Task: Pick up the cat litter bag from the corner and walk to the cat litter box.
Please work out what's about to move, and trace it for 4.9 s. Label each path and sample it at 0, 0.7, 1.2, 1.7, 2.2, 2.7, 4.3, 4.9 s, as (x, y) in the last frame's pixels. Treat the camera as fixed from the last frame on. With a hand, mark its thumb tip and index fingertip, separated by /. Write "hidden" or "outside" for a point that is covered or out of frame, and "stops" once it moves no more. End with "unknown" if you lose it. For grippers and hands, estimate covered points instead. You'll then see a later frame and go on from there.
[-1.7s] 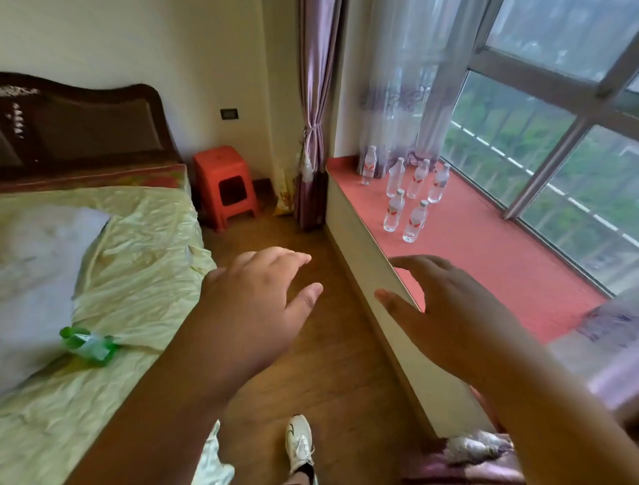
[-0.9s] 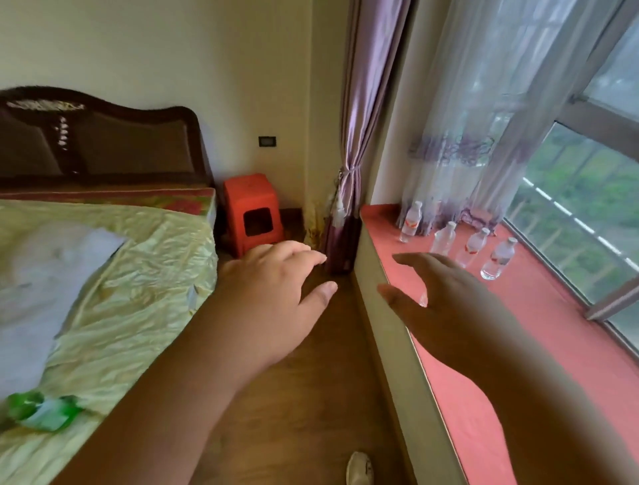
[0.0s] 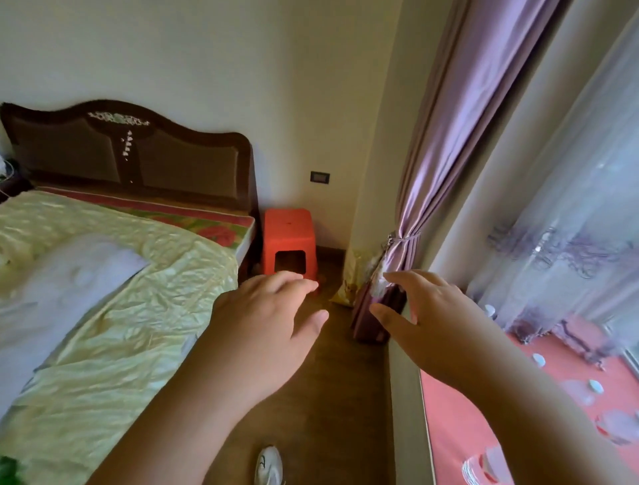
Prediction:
white and yellow cat litter bag: (351, 279) (351, 279) (351, 279) (351, 279) (351, 279) (352, 281) (346, 248) (342, 212)
left hand: (327, 303)/(324, 269) (338, 166)/(338, 160) (338, 147)/(333, 144) (343, 128)/(342, 129) (346, 162)/(345, 164) (343, 215)/(341, 216) (355, 169)/(344, 177) (339, 130)/(330, 136)
right hand: (368, 302)/(380, 266) (364, 176)/(373, 170) (356, 147)/(360, 143) (361, 129)/(368, 129) (367, 166)/(372, 168) (357, 235)/(358, 236) (358, 164)/(354, 165) (356, 131)/(352, 134)

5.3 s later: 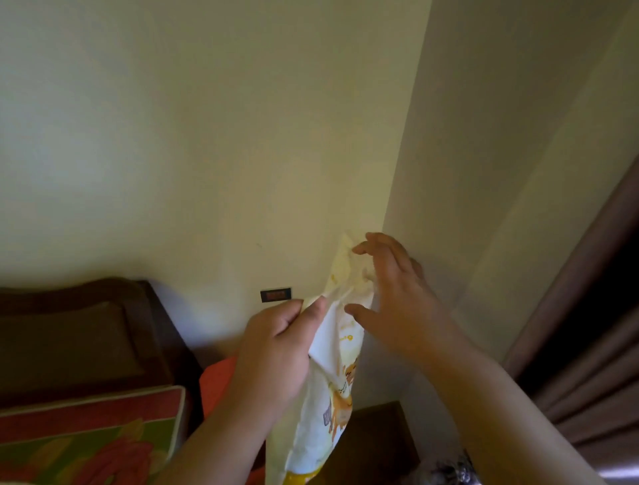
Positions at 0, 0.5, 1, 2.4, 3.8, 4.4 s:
white and yellow cat litter bag: (326, 375) (268, 416) (233, 399) (148, 429) hidden hidden
left hand: (323, 298)/(305, 332) (245, 334)/(225, 374) (196, 296)/(183, 336) outside unknown
right hand: (348, 310)/(354, 253) (283, 323)/(266, 296) (237, 337)/(258, 333) (66, 431)/(85, 417) unknown

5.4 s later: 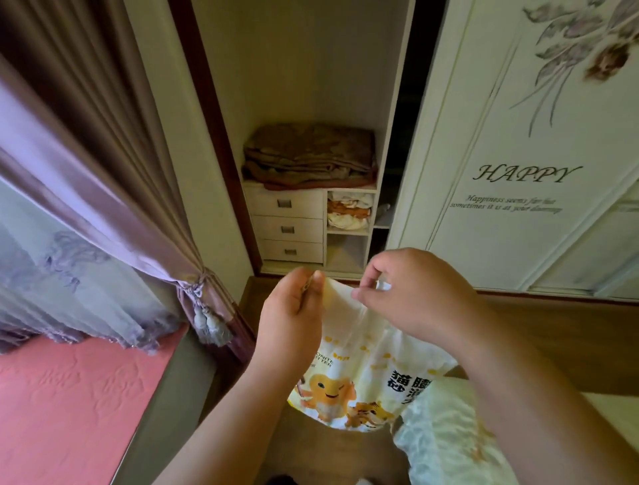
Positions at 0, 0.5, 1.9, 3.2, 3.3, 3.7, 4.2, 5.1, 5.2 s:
white and yellow cat litter bag: (359, 362) (379, 228) (496, 146) outside outside outside outside outside outside
left hand: (318, 272)/(317, 299) (364, 173)/(368, 187) (514, 118)/(506, 127) outside outside outside outside outside outside
right hand: (352, 288)/(369, 294) (383, 185)/(393, 190) (516, 131)/(516, 140) outside outside outside outside outside outside

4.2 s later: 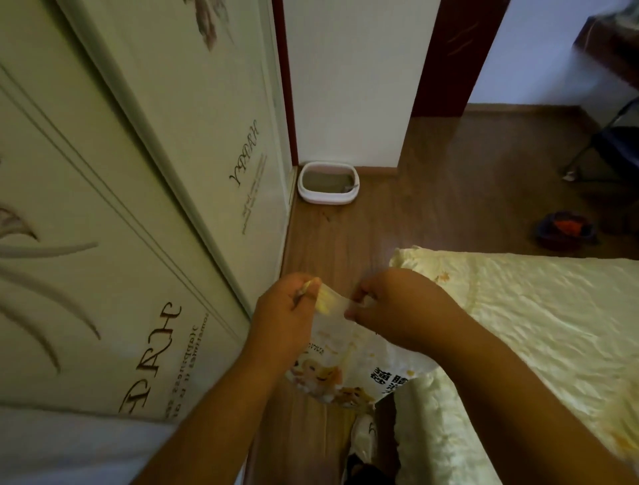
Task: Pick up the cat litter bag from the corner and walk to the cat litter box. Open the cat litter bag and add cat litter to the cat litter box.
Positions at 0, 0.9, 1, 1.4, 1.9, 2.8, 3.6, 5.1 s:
white and yellow cat litter bag: (349, 355) (353, 160) (349, 148) (344, 111) (351, 89) (345, 112) (347, 180) (351, 183)
left hand: (315, 279)/(322, 295) (334, 121)/(338, 130) (334, 111)/(338, 122) (332, 81)/(335, 91) (337, 66)/(340, 72) (338, 105)/(340, 107) (342, 179)/(344, 182) (341, 171)/(345, 170)
right hand: (342, 309)/(352, 308) (353, 131)/(356, 133) (351, 121)/(355, 125) (348, 91)/(349, 95) (351, 72)/(351, 77) (350, 105)/(350, 107) (351, 176)/(350, 177) (362, 173)/(362, 172)

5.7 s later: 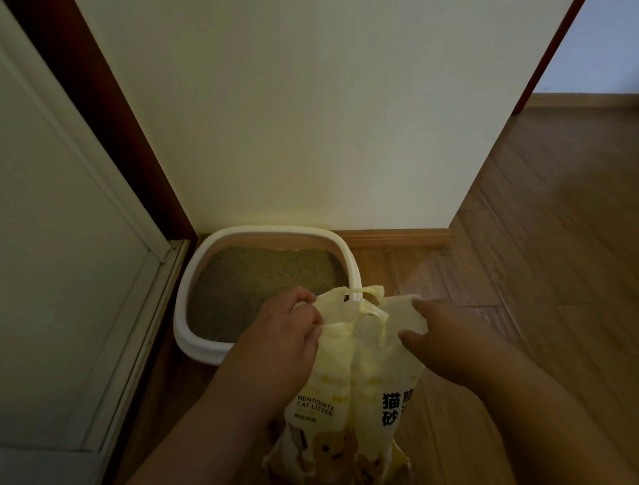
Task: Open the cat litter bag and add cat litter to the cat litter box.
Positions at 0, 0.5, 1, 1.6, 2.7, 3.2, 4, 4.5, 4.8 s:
white and yellow cat litter bag: (349, 395) (343, 399) (353, 412) (365, 411) (355, 429) (280, 416) (291, 376) (255, 336) (293, 285)
left hand: (326, 321)/(330, 316) (310, 327)/(323, 320) (344, 358)/(389, 310) (363, 353)/(379, 319) (368, 326)/(361, 322) (378, 308)/(369, 307) (326, 226)/(297, 265) (245, 149)/(210, 188) (279, 86)/(247, 121)
right hand: (397, 326)/(408, 296) (389, 321)/(403, 301) (379, 324)/(374, 323) (378, 333)/(381, 311) (403, 337)/(387, 299) (388, 414)/(369, 321) outside/(350, 420) (347, 380)/(353, 355) (378, 331)/(387, 315)

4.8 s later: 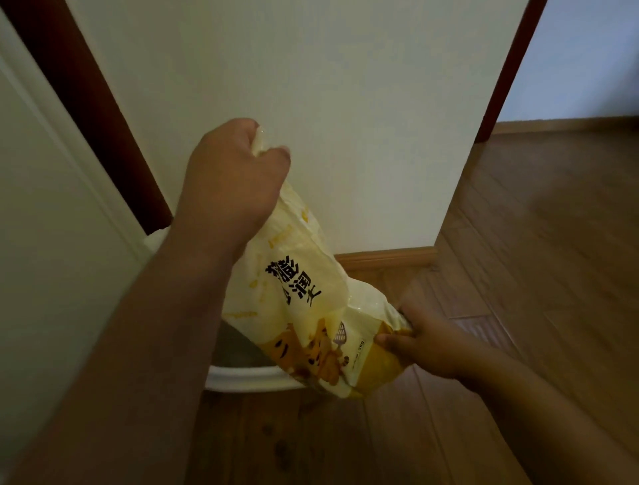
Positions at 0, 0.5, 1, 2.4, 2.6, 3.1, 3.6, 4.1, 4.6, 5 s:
white and yellow cat litter bag: (300, 295) (337, 332) (333, 347) (341, 347) (341, 346) (336, 347) (337, 344) stops
left hand: (284, 139)/(260, 165) (318, 219)/(302, 215) (290, 242)/(272, 234) (285, 285)/(265, 270) (285, 286)/(264, 275) (281, 285)/(259, 276) (280, 281)/(260, 274) (284, 272)/(261, 264) stops
right hand: (376, 336)/(382, 322) (405, 335)/(407, 332) (395, 345)/(405, 346) (415, 318)/(422, 329) (415, 318)/(423, 330) (408, 310)/(414, 324) (403, 299)/(413, 315) (404, 297)/(410, 312) stops

